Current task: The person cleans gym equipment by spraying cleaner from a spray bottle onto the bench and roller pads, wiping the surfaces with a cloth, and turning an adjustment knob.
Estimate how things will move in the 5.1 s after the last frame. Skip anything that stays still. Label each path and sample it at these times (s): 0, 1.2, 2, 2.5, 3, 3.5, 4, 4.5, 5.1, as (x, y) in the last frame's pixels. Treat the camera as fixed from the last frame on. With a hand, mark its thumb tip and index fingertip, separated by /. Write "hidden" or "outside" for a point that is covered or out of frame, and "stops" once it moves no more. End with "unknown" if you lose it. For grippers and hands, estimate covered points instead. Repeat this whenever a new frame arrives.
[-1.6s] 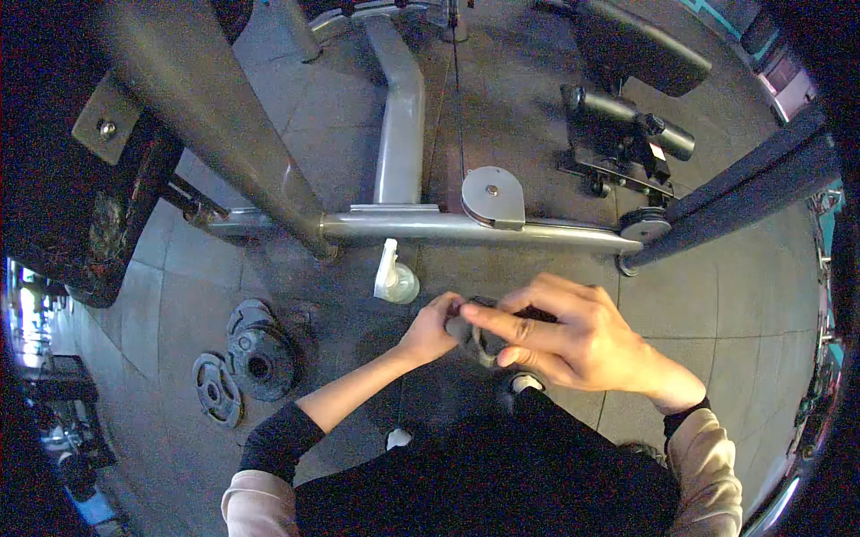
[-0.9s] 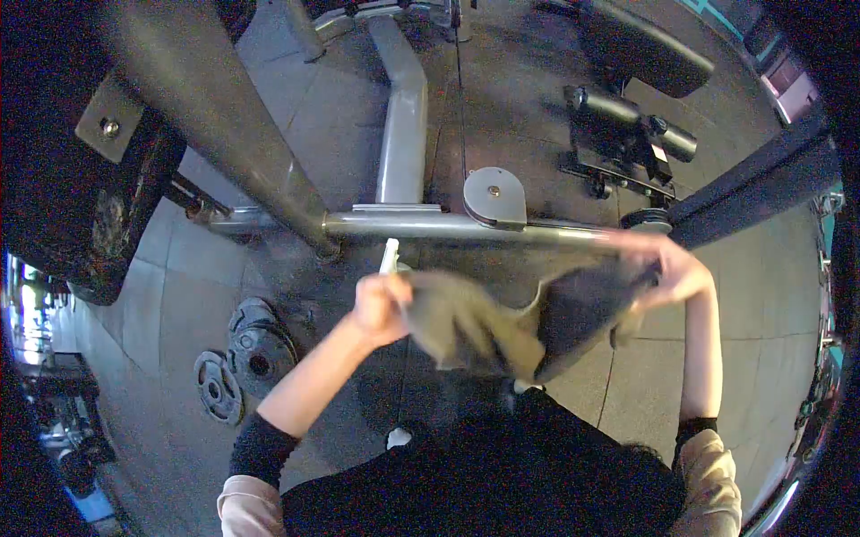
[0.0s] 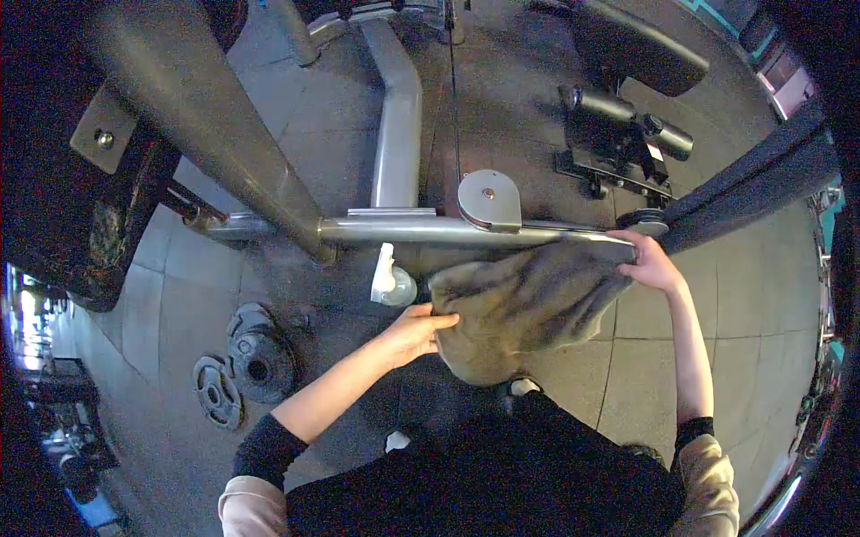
gray-brown cleaning cloth: (524, 306) (528, 216) (506, 220) (514, 226) (552, 263) (577, 230) (564, 330) (673, 425) (707, 378)
spray bottle with white nozzle: (392, 279) (392, 279) (392, 279) (392, 279) (392, 279) (392, 279) (392, 279) (403, 284) (539, 296)
left hand: (455, 313)/(461, 305) (405, 225)/(408, 226) (372, 183)/(382, 176) (383, 193)/(388, 184) (385, 167)/(404, 161) (570, 304)/(572, 245) (459, 292)/(477, 268) (414, 292)/(385, 248) (526, 293)/(529, 270)
right hand: (625, 269)/(611, 225) (669, 224)/(675, 186) (687, 215)/(689, 193) (659, 257)/(663, 228) (708, 199)/(691, 200) (628, 245)/(599, 232) (607, 341)/(594, 317) (697, 440)/(691, 435) (729, 390)/(727, 389)

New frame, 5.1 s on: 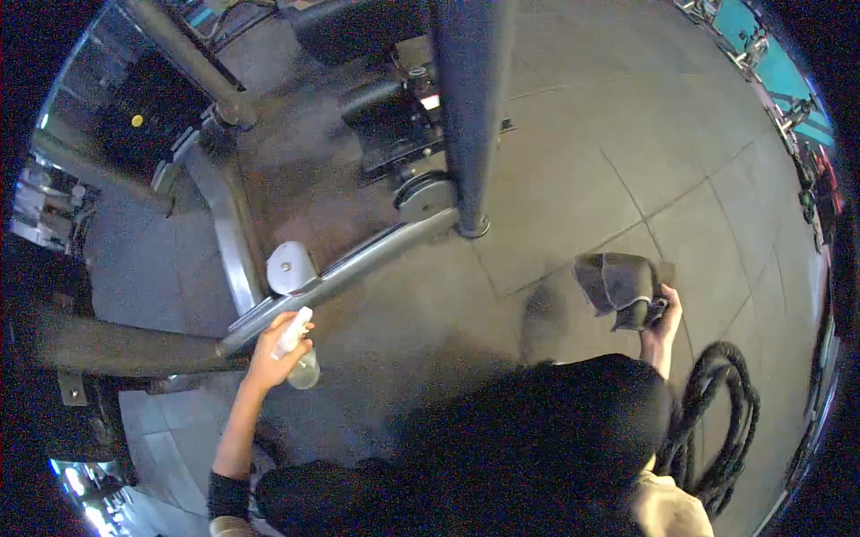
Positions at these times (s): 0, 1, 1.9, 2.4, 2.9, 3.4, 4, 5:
gray-brown cleaning cloth: (623, 287) (733, 148) (767, 155) (664, 38) outside outside outside outside
spray bottle with white nozzle: (298, 352) (513, 112) (508, 131) (512, 65) outside outside outside outside
left hand: (309, 345)/(306, 324) (502, 87)/(493, 82) (494, 116)/(488, 112) (501, 65)/(491, 59) outside outside outside outside
right hand: (664, 286)/(660, 286) (773, 144)/(760, 142) (789, 139)/(778, 142) (675, 28)/(666, 30) outside outside outside outside

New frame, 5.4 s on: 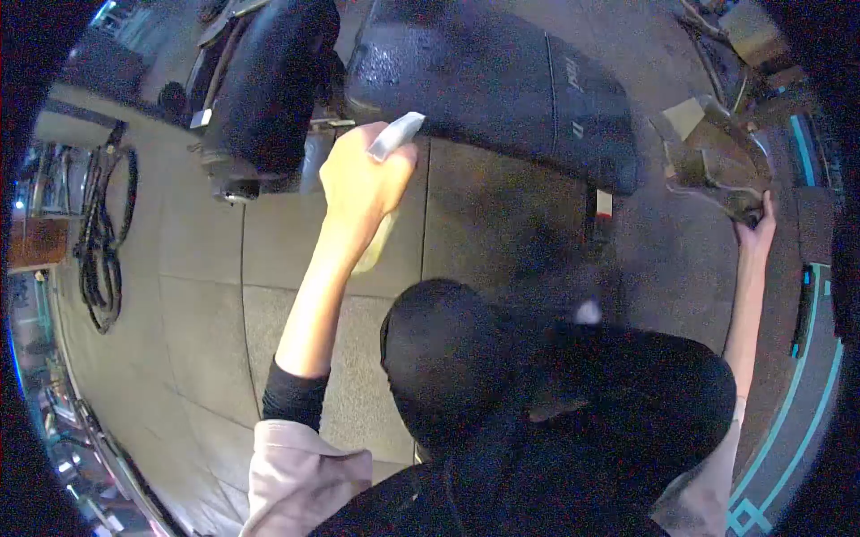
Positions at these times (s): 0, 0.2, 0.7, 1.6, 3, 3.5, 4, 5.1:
gray-brown cleaning cloth: (716, 168) (748, 188) (738, 138) (686, 151) (670, 159) (647, 112) (647, 117) (614, 94)
spray bottle with white nozzle: (380, 201) (444, 196) (550, 112) (577, 125) (465, 183) (441, 184) (392, 83) (511, 201)
left hand: (411, 150)/(393, 147) (483, 160)/(463, 161) (568, 82)/(554, 85) (595, 98)/(585, 94) (454, 136)/(443, 150) (439, 156)/(416, 153) (391, 48)/(368, 60) (520, 201)/(507, 176)
right hand: (763, 191)/(756, 187) (791, 199)/(784, 190) (785, 145)/(776, 134) (727, 157)/(703, 125) (698, 155)/(671, 140) (679, 91)/(653, 78) (681, 98)/(655, 87) (613, 121)/(604, 97)

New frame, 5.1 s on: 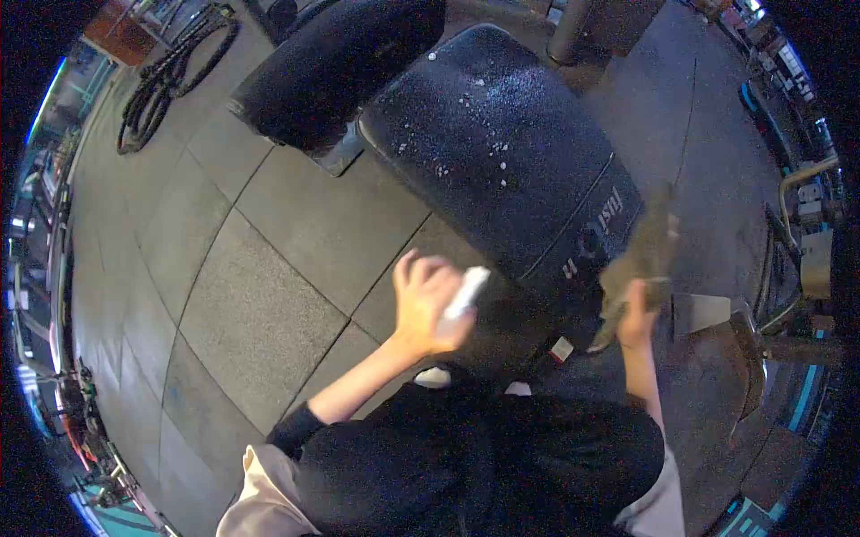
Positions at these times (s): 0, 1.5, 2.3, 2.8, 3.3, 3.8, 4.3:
gray-brown cleaning cloth: (640, 264) (544, 195) (543, 89) (517, 151) (447, 115) (528, 73) (453, 126)
spray bottle with white nozzle: (457, 306) (410, 315) (426, 322) stops
left hand: (467, 310)/(469, 283) (426, 323)/(416, 297) (422, 321)/(394, 312) (426, 315)/(400, 302) (425, 316)/(412, 304) stops
right hand: (619, 290)/(629, 262) (547, 232)/(515, 212) (523, 86)/(526, 41) (519, 197)/(481, 164) (368, 148)/(352, 102) (476, 42)/(477, 12) (391, 180)/(370, 152)

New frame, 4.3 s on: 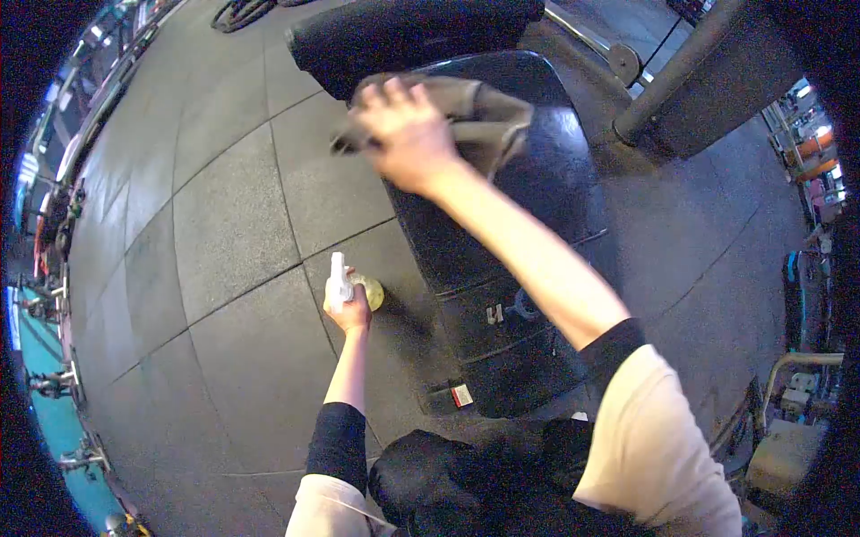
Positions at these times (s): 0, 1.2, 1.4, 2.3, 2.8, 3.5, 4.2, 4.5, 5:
gray-brown cleaning cloth: (443, 124) (431, 88) (436, 87) (526, 333) (499, 137) (566, 279) (490, 319) (593, 273) (592, 267)
right hand: (366, 144)/(362, 115) (367, 98)/(362, 75) (378, 110)/(366, 87) (487, 350)/(465, 347) (458, 110)/(447, 81) (553, 283)/(544, 274) (449, 378)/(433, 368) (580, 289)/(564, 270) (558, 279)/(547, 249)

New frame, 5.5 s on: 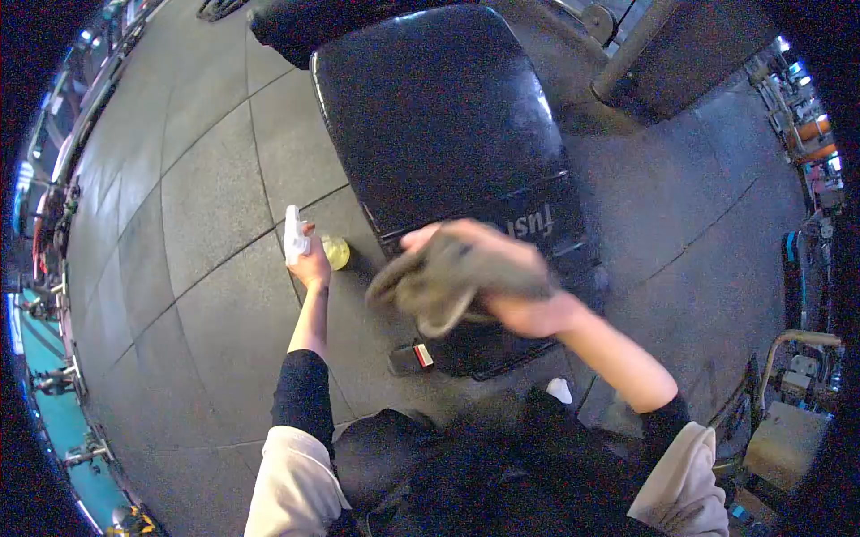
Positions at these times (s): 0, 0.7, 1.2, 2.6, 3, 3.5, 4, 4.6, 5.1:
gray-brown cleaning cloth: (454, 282) (499, 246) (503, 245) (473, 247) (481, 264) (466, 185) (465, 180) (441, 199) (379, 175)
spray bottle with white nozzle: (318, 246) (338, 280) (337, 308) stops
left hand: (312, 235)/(301, 220) (357, 291)/(287, 267) (485, 277)/(474, 243) (372, 353)/(391, 340) (365, 378)/(386, 370) (369, 206)/(340, 168) (371, 230)/(359, 240) (381, 248)/(376, 249) (411, 254)/(379, 217)
right hand: (470, 295)/(436, 245) (552, 225)/(555, 202) (526, 261)/(550, 250) (600, 331)/(596, 327) (616, 349)/(614, 349) (579, 155)/(599, 127) (597, 200)/(583, 207) (455, 208)/(443, 181) (390, 247)/(360, 204)

